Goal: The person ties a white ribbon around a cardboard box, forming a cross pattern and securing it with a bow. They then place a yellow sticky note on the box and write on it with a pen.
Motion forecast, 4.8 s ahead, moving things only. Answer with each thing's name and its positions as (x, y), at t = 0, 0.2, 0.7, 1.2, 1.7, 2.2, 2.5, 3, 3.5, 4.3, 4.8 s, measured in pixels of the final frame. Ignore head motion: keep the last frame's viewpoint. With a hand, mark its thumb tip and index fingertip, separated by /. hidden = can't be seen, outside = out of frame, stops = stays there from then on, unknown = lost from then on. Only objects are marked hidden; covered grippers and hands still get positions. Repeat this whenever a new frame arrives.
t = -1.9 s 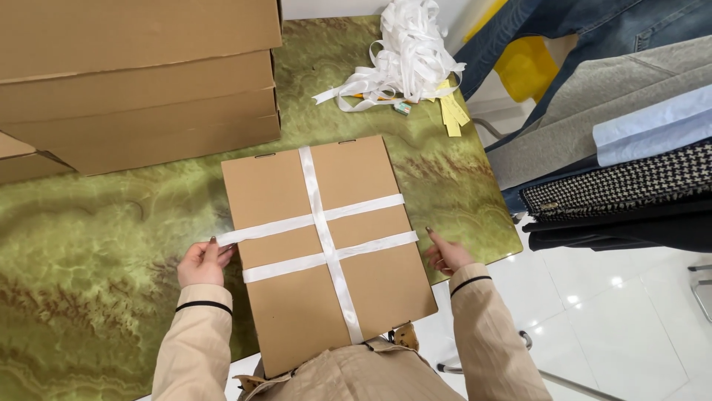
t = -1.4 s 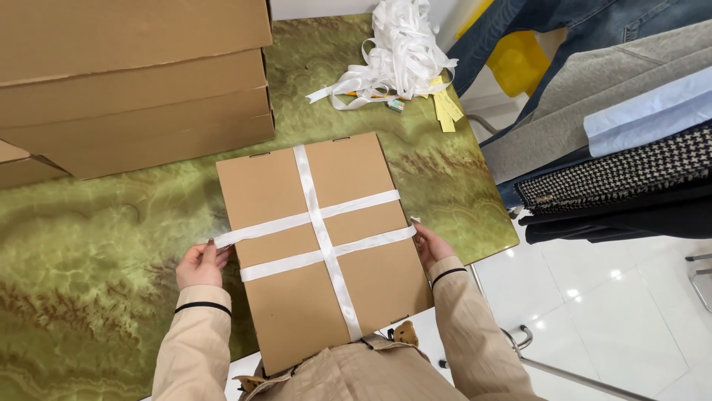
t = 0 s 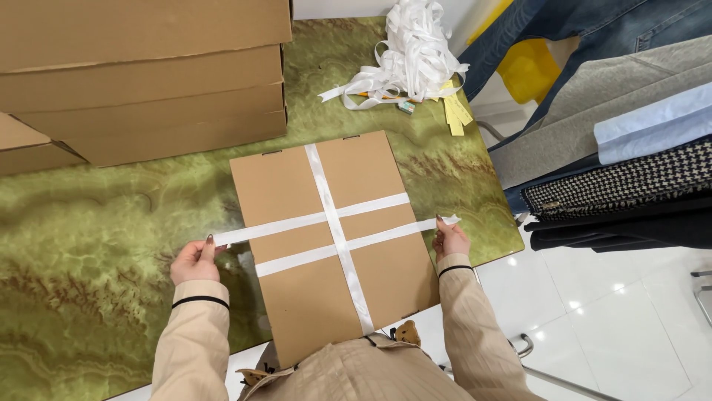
white satin ribbon: (336, 231) (336, 231) (336, 231) (335, 232) (331, 235) (323, 231) (319, 232) (323, 234) (319, 227) (330, 223) (330, 222)
left hand: (212, 238)/(216, 243) (212, 241)/(215, 245) (211, 251)/(215, 256) (204, 246)/(206, 251) (204, 255)/(205, 257) (207, 258)/(208, 260) (208, 257)/(210, 263) (238, 230)/(238, 237) (306, 199)/(304, 208) (311, 223)/(310, 213) (313, 219)/(309, 211)
right hand: (436, 216)/(441, 227) (436, 213)/(441, 224) (435, 211)/(440, 222) (447, 195)/(448, 201) (357, 135)/(363, 142) (245, 164)/(255, 165) (235, 191)/(245, 199) (295, 229)/(283, 205) (307, 211)/(310, 219) (322, 202)/(324, 214) (328, 197)/(332, 214)

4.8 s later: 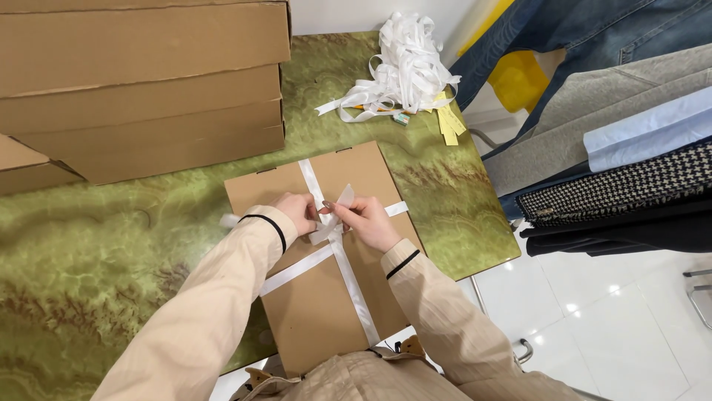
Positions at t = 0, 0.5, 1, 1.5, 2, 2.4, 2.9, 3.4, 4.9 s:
left hand: (314, 228)/(310, 221) (310, 233)/(305, 242) (314, 222)/(314, 230) (317, 208)/(309, 242) (323, 219)/(320, 227) (323, 215)/(318, 235) (320, 226)/(317, 245) (330, 232)/(322, 242) (282, 219)/(277, 222)
right hand: (330, 206)/(334, 223) (326, 207)/(321, 216) (314, 220)/(314, 231) (313, 185)/(315, 200) (334, 203)/(337, 194) (335, 252)/(324, 234) (327, 244)/(322, 224) (326, 232)/(325, 236) (410, 264)/(413, 269)

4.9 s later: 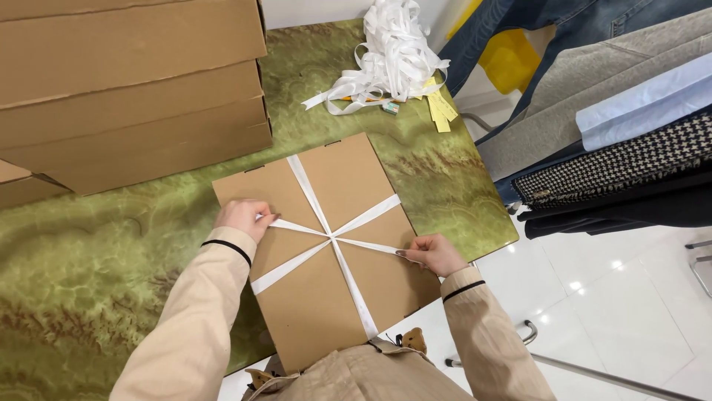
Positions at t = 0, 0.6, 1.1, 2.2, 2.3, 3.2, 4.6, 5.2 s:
left hand: (272, 220)/(268, 223) (282, 211)/(274, 214) (294, 208)/(284, 209) (332, 239)/(326, 222) (332, 235)/(327, 223) (338, 226)/(339, 241) (330, 216)/(337, 221) (334, 217)/(340, 225)
right hand: (405, 255)/(409, 261) (404, 232)/(408, 225) (306, 227)/(304, 224) (324, 224)/(323, 223) (324, 224)/(323, 223) (363, 237)/(366, 235) (335, 236)/(338, 230) (336, 231)/(334, 231)

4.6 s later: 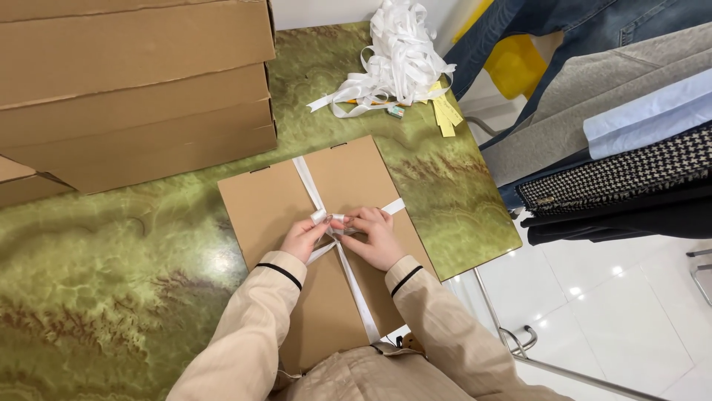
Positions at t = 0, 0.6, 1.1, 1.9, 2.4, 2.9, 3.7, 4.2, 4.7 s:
left hand: (336, 218)/(342, 223) (339, 220)/(346, 227) (333, 219)/(341, 227) (347, 220)/(349, 221) (338, 225)/(344, 225) (342, 234)/(334, 229) (343, 229)/(334, 228) (335, 239)/(331, 231) (343, 232)/(336, 224)
right hand: (340, 238)/(343, 232) (341, 234)/(339, 234) (339, 228)/(340, 229) (341, 226)/(338, 225) (346, 226)/(343, 227) (343, 228)/(342, 227) (347, 226)/(344, 225) stops

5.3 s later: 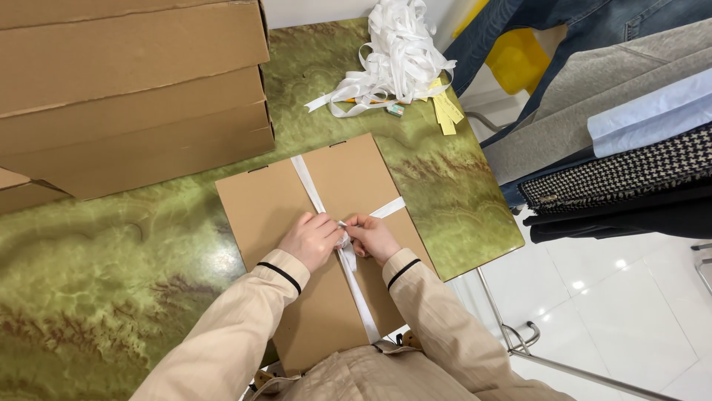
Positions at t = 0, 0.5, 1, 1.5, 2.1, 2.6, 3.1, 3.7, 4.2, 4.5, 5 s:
flat brown cardboard box: (330, 247) (330, 247) (330, 247) (330, 247) (330, 247) (330, 247) (330, 247) (330, 247) (334, 253) (350, 256) (355, 233)
white satin ribbon: (343, 236) (342, 237) (339, 240) (338, 237) (335, 236) (335, 237) (335, 238) (337, 238) (334, 237) (350, 241) (350, 220)
left hand: (347, 241)/(338, 235) (334, 240)/(330, 238) (338, 239)/(330, 245) (334, 234)/(330, 237) (323, 239)/(325, 237) (320, 233)/(317, 236) (301, 232)/(300, 234) (288, 240)/(274, 208) (267, 241)/(237, 242) (282, 216)/(255, 219) (310, 172)/(286, 164)
right hand: (346, 231)/(344, 229) (348, 220)/(342, 216) (350, 228)/(352, 217) (338, 249)/(342, 248) (342, 250)/(343, 250) (347, 252)/(348, 252) (359, 254)/(361, 256) (385, 244)/(388, 236) (393, 238)/(409, 232) (405, 253)/(423, 253) (404, 273)/(414, 266)

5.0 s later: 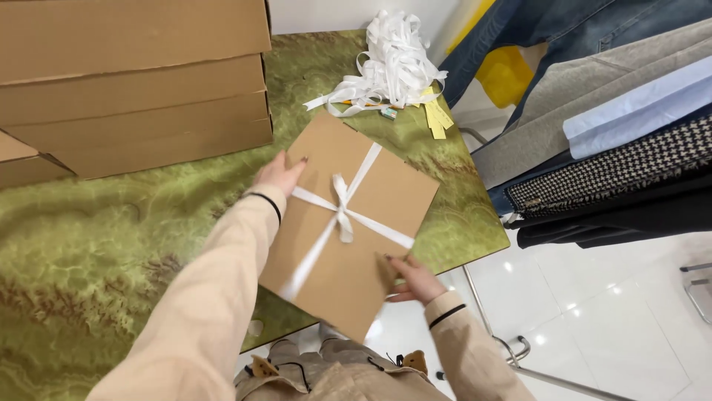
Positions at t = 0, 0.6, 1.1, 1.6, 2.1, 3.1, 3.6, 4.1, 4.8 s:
flat brown cardboard box: (345, 221) (300, 213) (271, 211) (254, 210) (268, 193) stops
white satin ribbon: (342, 209) (309, 198) (283, 198) (275, 201) (269, 202) stops
yellow sticky note: hidden hidden (439, 114) (439, 114) (439, 114) (438, 106) (436, 107) (390, 114) (339, 140)
left hand: (305, 157)/(283, 152) (219, 241)/(190, 248) (191, 208)/(160, 207) (289, 171)/(262, 151) (331, 148)/(309, 122) (334, 144)/(314, 120) (331, 145)/(312, 122) (340, 152)/(335, 143) (319, 165)/(319, 166)
right hand: (390, 259)/(401, 256) (388, 189)/(402, 177) (358, 213)/(379, 210) (432, 180)/(432, 181) (441, 135)/(454, 136) (440, 125)/(439, 134) (441, 125)/(441, 126) (402, 136)/(399, 139) (355, 153)/(347, 145)

